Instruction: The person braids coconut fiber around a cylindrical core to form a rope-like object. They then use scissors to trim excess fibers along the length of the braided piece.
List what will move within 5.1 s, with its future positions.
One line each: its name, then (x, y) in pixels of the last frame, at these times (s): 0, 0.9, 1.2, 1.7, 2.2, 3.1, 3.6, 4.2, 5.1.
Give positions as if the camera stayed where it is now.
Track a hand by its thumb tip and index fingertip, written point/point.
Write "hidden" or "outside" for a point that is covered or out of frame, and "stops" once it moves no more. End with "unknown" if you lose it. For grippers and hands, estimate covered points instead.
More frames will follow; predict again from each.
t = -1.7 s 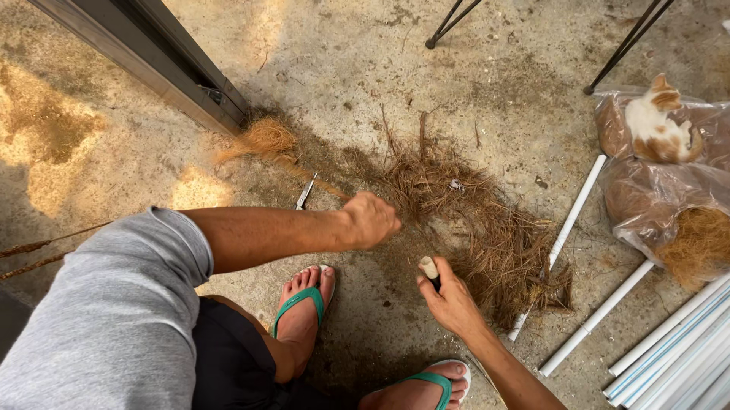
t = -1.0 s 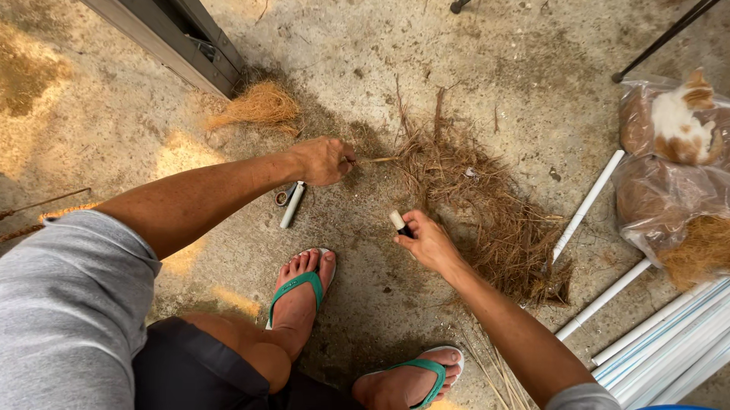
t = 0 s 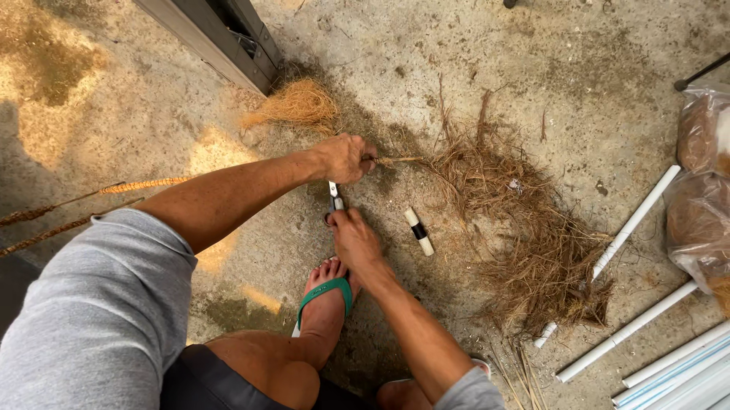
coconut fiber-wrapped stick: (177, 181) (382, 151) (383, 150) (294, 197) (290, 206) (319, 208) (347, 205) (350, 208) (342, 202)
scissors with black and white handles: (335, 199) (385, 226) (410, 216) (413, 212) (421, 203) (432, 197) (440, 190) (441, 183) (527, 181)
left hand: (369, 165)/(369, 165) (370, 159)/(372, 156) (373, 158)/(372, 154) (386, 162)/(383, 158) (385, 167)/(383, 162) (391, 169)/(384, 153) (391, 173)/(407, 153) (399, 181)/(397, 180) (382, 173)/(397, 137)
right hand: (335, 230)/(334, 223) (377, 251)/(365, 238) (386, 239)/(376, 216) (394, 220)/(361, 215) (414, 203)/(368, 209) (416, 200)/(385, 212) (427, 196)/(393, 208) (438, 188)/(405, 203) (499, 190)/(470, 181)

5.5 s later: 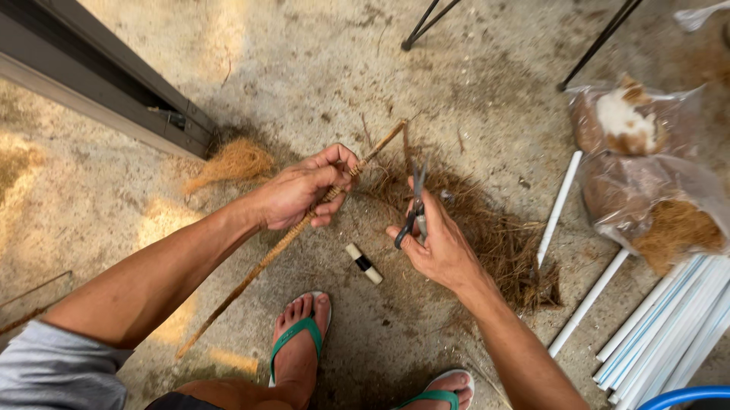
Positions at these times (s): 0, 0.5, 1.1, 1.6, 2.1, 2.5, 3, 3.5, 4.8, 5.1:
coconut fiber-wrapped stick: (290, 237) (313, 317) (293, 351) (487, 245) (488, 250) (271, 331) (260, 318) (267, 312) (268, 275) (272, 275)
scissors with black and white handles: (417, 205) (498, 241) (513, 250) (530, 252) (507, 242) (509, 238) (516, 251) (516, 240) (513, 242) (519, 240)
left hand: (345, 182)/(353, 172) (437, 238)/(449, 224) (506, 260)/(492, 259) (504, 273)/(497, 235) (488, 270)/(473, 219) (472, 258)/(468, 211) (469, 250)/(476, 230) (475, 249)/(480, 233) (477, 265)/(538, 244) (488, 262)/(535, 241)
right hand: (391, 236)/(413, 183) (470, 276)/(527, 191) (500, 296)/(518, 225) (496, 306)/(542, 228) (494, 288)/(505, 237) (491, 289)/(498, 238) (492, 313)/(519, 230) (499, 292)/(507, 249) (488, 302)/(502, 281) (492, 295)/(501, 276)

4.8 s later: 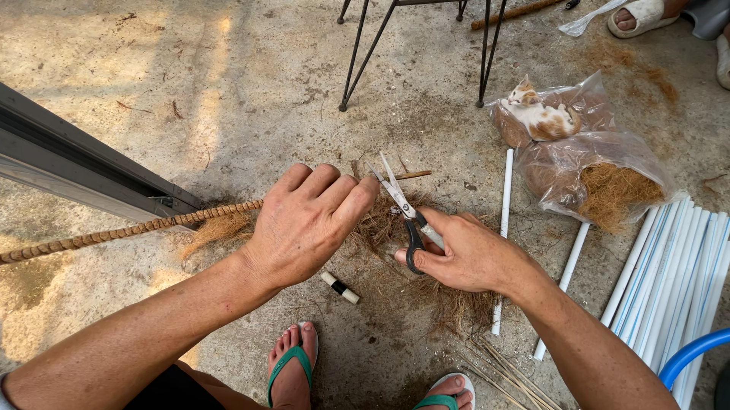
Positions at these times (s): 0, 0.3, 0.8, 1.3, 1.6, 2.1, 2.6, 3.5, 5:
coconut fiber-wrapped stick: (205, 214) (206, 212) (206, 211) (206, 211) (211, 212) (214, 210) (218, 238) (215, 216) (330, 235)
scissors with black and white handles: (409, 213) (412, 209) (425, 211) (414, 227) (412, 220) (412, 215) (409, 215) (410, 219) (524, 142)
left hand: (350, 209)/(370, 180) (354, 203)/(366, 177) (345, 194)/(360, 176) (342, 192)/(357, 170) (354, 206)/(371, 179) (357, 206)/(369, 183) (354, 196)/(357, 175) (346, 201)/(364, 177) (317, 236)/(318, 225)
right hand: (400, 258)/(420, 249) (402, 253)/(416, 244) (414, 257)/(410, 225) (408, 279)/(406, 244) (399, 269)/(402, 237) (403, 258)/(400, 232) (398, 257)/(407, 226) (401, 265)/(421, 253) (516, 164)/(532, 160)

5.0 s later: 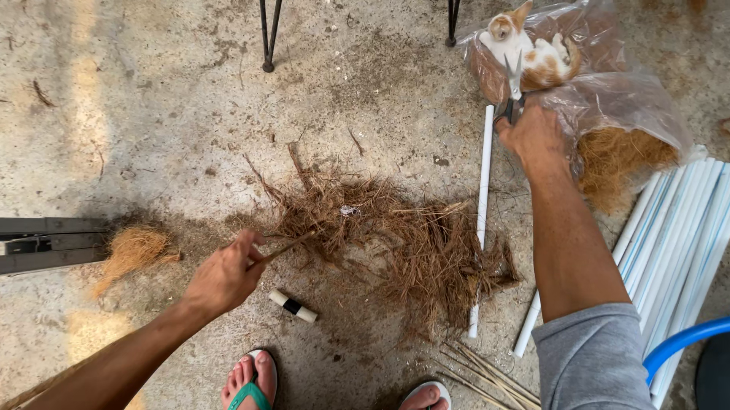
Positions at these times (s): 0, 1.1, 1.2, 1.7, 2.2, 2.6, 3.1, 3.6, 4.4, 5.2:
coconut fiber-wrapped stick: (274, 254) (246, 290) (246, 290) (247, 292) (249, 293) (249, 294) (250, 297) (253, 300) (167, 296) (188, 308)
scissors with black and white handles: (514, 93) (503, 57) (503, 58) (499, 62) (497, 65) (493, 67) (461, 105) (448, 159) (332, 355) (341, 322)
left hand: (257, 260)/(257, 244) (237, 295)/(234, 276) (237, 296)/(234, 277) (238, 297)/(236, 279) (240, 299)/(237, 281) (242, 299)/(237, 284) (241, 300)/(237, 287) (244, 304)/(238, 292) (281, 276)/(288, 276) (283, 244)/(287, 249)
right hand: (503, 126)/(524, 116) (502, 84)/(520, 69) (503, 83)/(520, 70) (499, 88)/(517, 76) (497, 91)/(515, 78) (485, 92)/(506, 80) (448, 127)/(462, 120) (443, 144)/(431, 144) (357, 383)/(354, 359) (333, 375)/(338, 338)

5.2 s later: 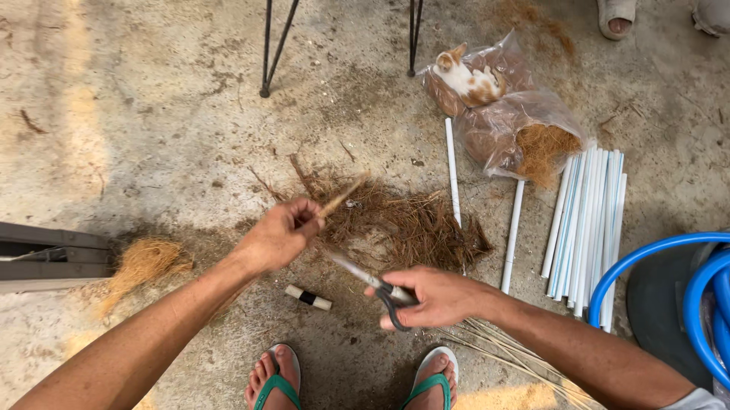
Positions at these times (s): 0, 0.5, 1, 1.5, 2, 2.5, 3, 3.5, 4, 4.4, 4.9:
coconut fiber-wrapped stick: (232, 300) (256, 228) (357, 217) (313, 182) (324, 170) (342, 177) (417, 180) (410, 181) (415, 194) (410, 187) (421, 211)
scissors with black and white handles: (380, 286) (374, 166) (421, 203) (388, 191) (422, 181) (425, 176) (467, 156) (464, 173) (433, 179) (476, 206) (534, 188)
left hand: (318, 227)/(319, 233) (285, 167)/(280, 155) (360, 217)/(339, 201) (331, 180)/(304, 170) (336, 168)/(320, 143) (341, 172)/(339, 163) (399, 210)/(394, 193) (388, 187)/(368, 175) (407, 227)/(413, 199) (375, 216)/(373, 199) (390, 242)/(382, 215)
right hand: (386, 327)/(375, 304) (360, 219)/(325, 165) (410, 216)/(387, 183) (365, 222)/(357, 192) (393, 203)/(395, 176) (398, 198)/(403, 171) (433, 178)/(446, 144) (432, 188)/(447, 158) (405, 199)/(421, 170) (450, 204)/(471, 169) (511, 182)/(516, 167)

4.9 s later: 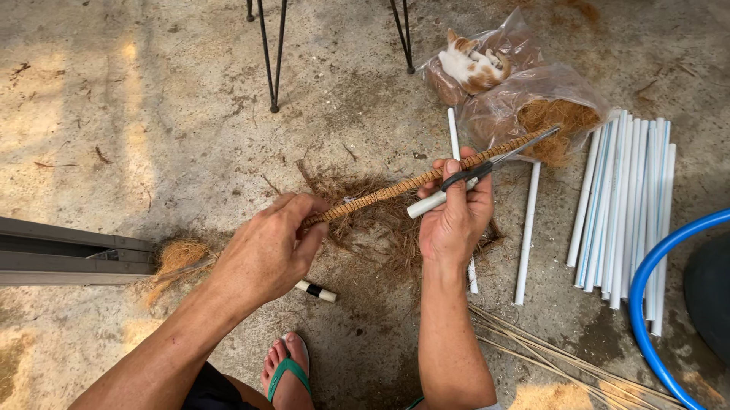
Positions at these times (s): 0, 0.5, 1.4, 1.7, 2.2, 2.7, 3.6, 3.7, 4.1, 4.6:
coconut fiber-wrapped stick: (359, 203) (349, 193) (280, 180) (282, 187) (278, 181) (269, 180) (273, 193) stops
scissors with black and white handles: (481, 170) (452, 177) (350, 193) (349, 192) (356, 195) (364, 188) (351, 192) (357, 193) (363, 185) (361, 185)
left hand: (323, 232)/(324, 209) (325, 217)/(328, 206) (279, 194)/(278, 177) (283, 199)/(282, 179) (280, 194)/(280, 174) (273, 190)/(271, 169) (279, 200)/(282, 182) (278, 198)/(281, 179) (281, 199)/(283, 183) (283, 202)/(283, 184)
right hand: (453, 166)/(463, 152) (412, 187)/(426, 150) (349, 228)/(354, 175) (346, 229)/(352, 176) (348, 228)/(356, 172) (350, 218)/(356, 174) (345, 222)/(351, 169) (341, 220)/(355, 167) (340, 216)/(365, 168) (348, 222)/(365, 175)

